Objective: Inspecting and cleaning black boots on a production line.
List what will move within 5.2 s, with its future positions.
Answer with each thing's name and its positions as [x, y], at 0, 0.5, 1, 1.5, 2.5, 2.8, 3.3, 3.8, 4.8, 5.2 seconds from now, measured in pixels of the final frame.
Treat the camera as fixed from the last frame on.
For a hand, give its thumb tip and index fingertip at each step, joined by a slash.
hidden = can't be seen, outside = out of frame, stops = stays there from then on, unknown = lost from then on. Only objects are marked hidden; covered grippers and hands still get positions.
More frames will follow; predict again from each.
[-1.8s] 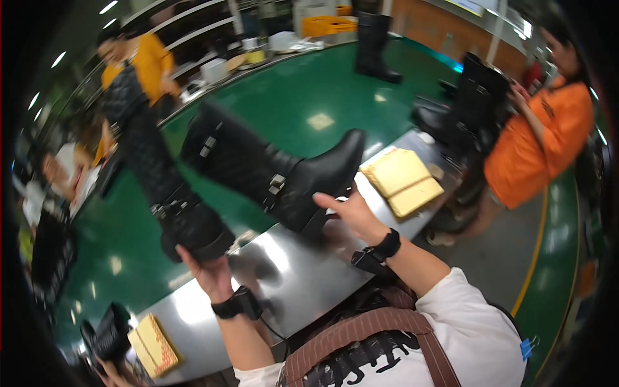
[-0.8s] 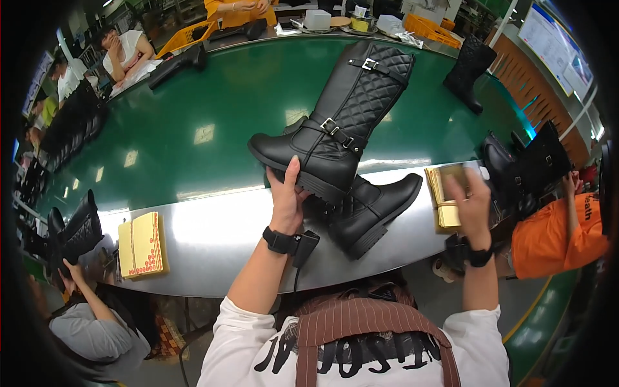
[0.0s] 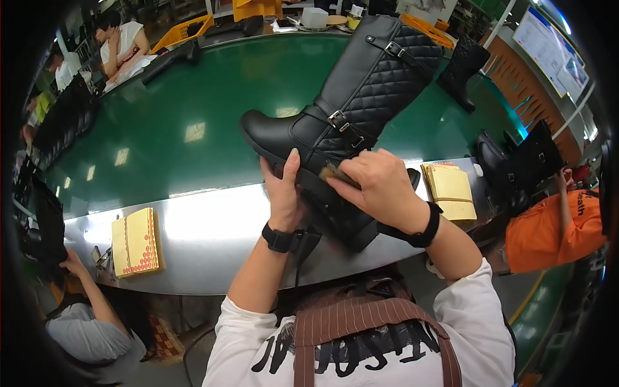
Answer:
black quilted boot with silver buckles: [348, 111] [329, 105] [325, 101] [319, 107] [300, 98] [292, 103] [248, 99] [209, 105] [417, 153] [416, 118]
black quilted boot with silver buckles: [348, 223] [348, 223] [348, 223] [348, 223] [348, 223] [348, 223] [348, 223] [333, 183] [466, 197] [427, 163]
small brown rubber cleaning block: [336, 175] [334, 178] [342, 179] [339, 179] [313, 155] [387, 167] [451, 181] [456, 185] stops
left hand: [295, 152]/[273, 139] [285, 152]/[257, 144] [278, 153]/[254, 148] [276, 152]/[257, 145] [256, 149]/[275, 136] [251, 149]/[270, 137] [238, 148]/[265, 134] [211, 154]/[232, 135] [328, 174]/[351, 174] [344, 204]/[317, 136]
right hand: [338, 181]/[355, 179] [339, 185]/[351, 182] [346, 186]/[360, 184] [344, 188]/[361, 183] [309, 163]/[330, 161] [384, 175]/[396, 172] [451, 167]/[461, 157] [353, 192]/[364, 174] [399, 141]/[372, 132] [408, 193]/[410, 167]

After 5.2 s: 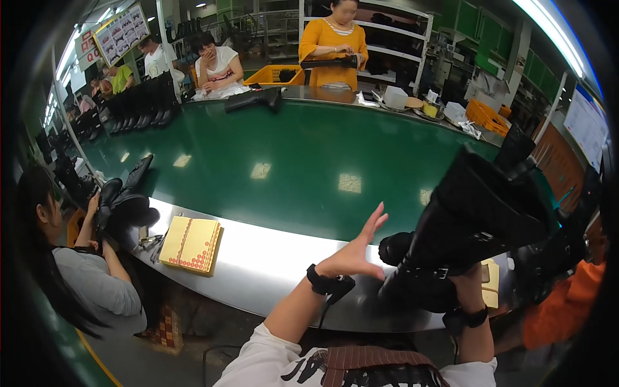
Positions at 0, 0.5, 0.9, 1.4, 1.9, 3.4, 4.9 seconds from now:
black quilted boot with silver buckles: [459, 208] [455, 196] [436, 187] [413, 216] [393, 143] [373, 116] [373, 116]
black quilted boot with silver buckles: [459, 247] [443, 254] [436, 267] [402, 256] [379, 144] [354, 116] [354, 116]
left hand: [388, 269]/[378, 211] [416, 260]/[410, 217] [397, 261]/[396, 226] [346, 227]/[357, 215] [283, 217]/[291, 215] [307, 223]/[312, 225] [356, 237]/[371, 243]
right hand: [440, 271]/[447, 249] [445, 307]/[477, 261] [484, 286]/[502, 246] [459, 247]/[465, 231] [399, 100]/[408, 90] [393, 245]/[388, 253] [368, 239]/[362, 247]

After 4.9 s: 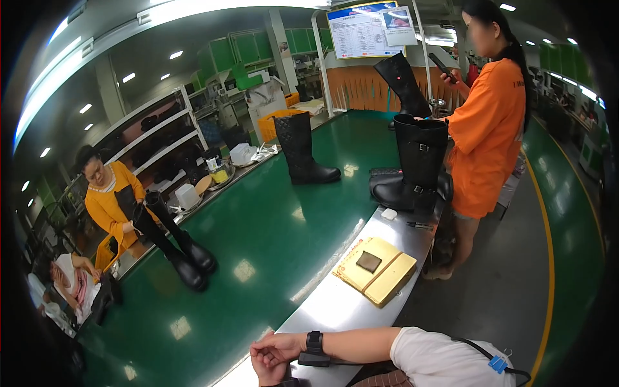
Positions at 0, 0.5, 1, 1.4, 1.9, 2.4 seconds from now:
left hand: [251, 344]/[267, 335] [261, 334]/[277, 326] [260, 337]/[275, 327] [256, 343]/[273, 334] [265, 331]/[272, 338] [265, 330]/[275, 332]
right hand: [252, 344]/[254, 354] [264, 334]/[265, 345] [262, 336]/[263, 348] [256, 344]/[258, 354] [263, 332]/[265, 343] [264, 330]/[266, 340]

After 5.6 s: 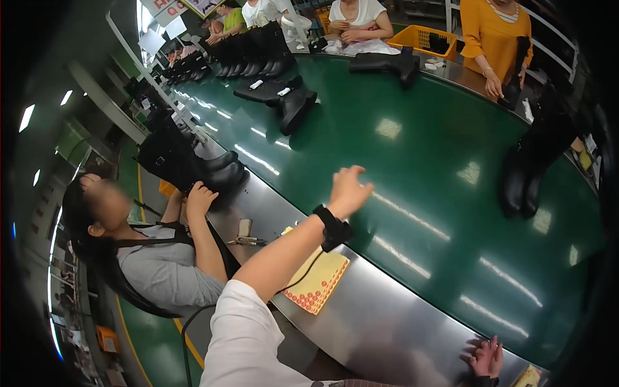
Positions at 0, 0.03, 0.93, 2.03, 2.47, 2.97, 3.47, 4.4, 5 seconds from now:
black quilted boot with paper-wrapped buckles: [280, 101] [280, 101] [288, 100] hidden hidden hidden hidden outside outside
left hand: [373, 191]/[366, 173] [356, 174]/[347, 159] [314, 133]/[302, 127] outside/[423, 377] outside/[445, 381] outside/[442, 382] outside/[439, 381] outside/[422, 365] outside/[416, 367]
right hand: [502, 343]/[495, 335] [503, 342]/[497, 332] [507, 349]/[496, 341] outside/[516, 358] outside/[491, 370] outside/[476, 372] outside/[473, 376] outside unknown

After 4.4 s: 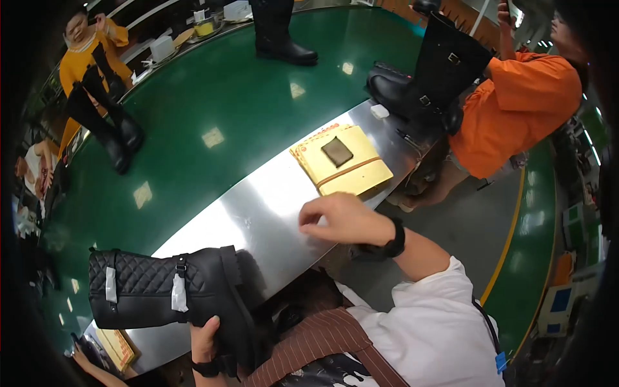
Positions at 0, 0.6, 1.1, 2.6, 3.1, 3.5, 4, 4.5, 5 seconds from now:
thin black pen: [409, 140] [403, 132] [402, 129] [218, 262] [228, 263] [225, 263] [311, 200] [392, 139] [392, 139]
small white wiping pad: [379, 111] [379, 111] [379, 111] hidden hidden hidden hidden [238, 252] [192, 282]
left hand: [216, 319]/[204, 297] [217, 324]/[203, 304] [228, 317]/[212, 296] [231, 315]/[219, 293] [236, 317]/[220, 294] [237, 315]/[217, 292] [233, 316]/[214, 293] [230, 314]/[217, 293] [235, 315]/[225, 295]
right hand: [307, 224]/[306, 216] [396, 123]/[406, 119] [403, 129]/[406, 126] [215, 283]/[224, 272] [217, 282]/[224, 271] [213, 284]/[222, 273] [233, 256]/[245, 245] [243, 239]/[253, 231] [211, 282]/[212, 273]

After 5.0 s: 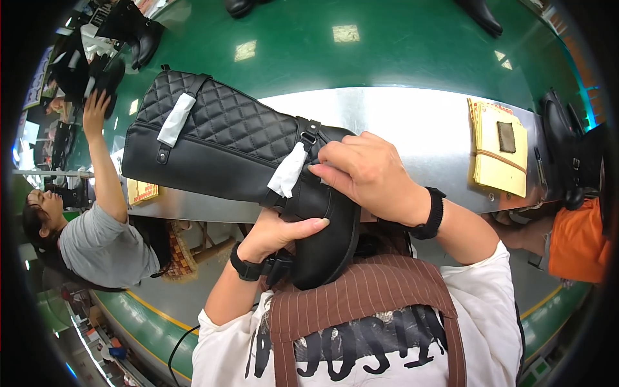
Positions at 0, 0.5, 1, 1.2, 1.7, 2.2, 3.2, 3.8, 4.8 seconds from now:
black quilted boot with paper-wrapped buckles: [256, 163] [182, 145] [145, 119] [149, 112] [322, 46] [314, 45] outside outside outside
small white wiping pad: [317, 164] [476, 156] [475, 163] [475, 163] [475, 163] [475, 163] hidden hidden hidden
black quilted boot with paper-wrapped buckles: hidden [142, 22] [142, 22] [142, 22] [142, 22] [142, 22] [142, 22] [138, 24] outside
left hand: [322, 222]/[315, 190] [313, 191]/[306, 147] [306, 138]/[296, 98] [279, 143]/[266, 101] [205, 192]/[179, 178] [213, 192]/[193, 178] [156, 45]/[142, 59] [149, 51]/[149, 57] [192, 19]/[205, 33]
right hand: [324, 171]/[334, 163] [468, 139]/[475, 121] [321, 197]/[309, 163] [320, 190]/[308, 158] [392, 122]/[364, 125] [390, 121]/[363, 120] [356, 6]/[364, 14] outside [260, 32]/[250, 45]

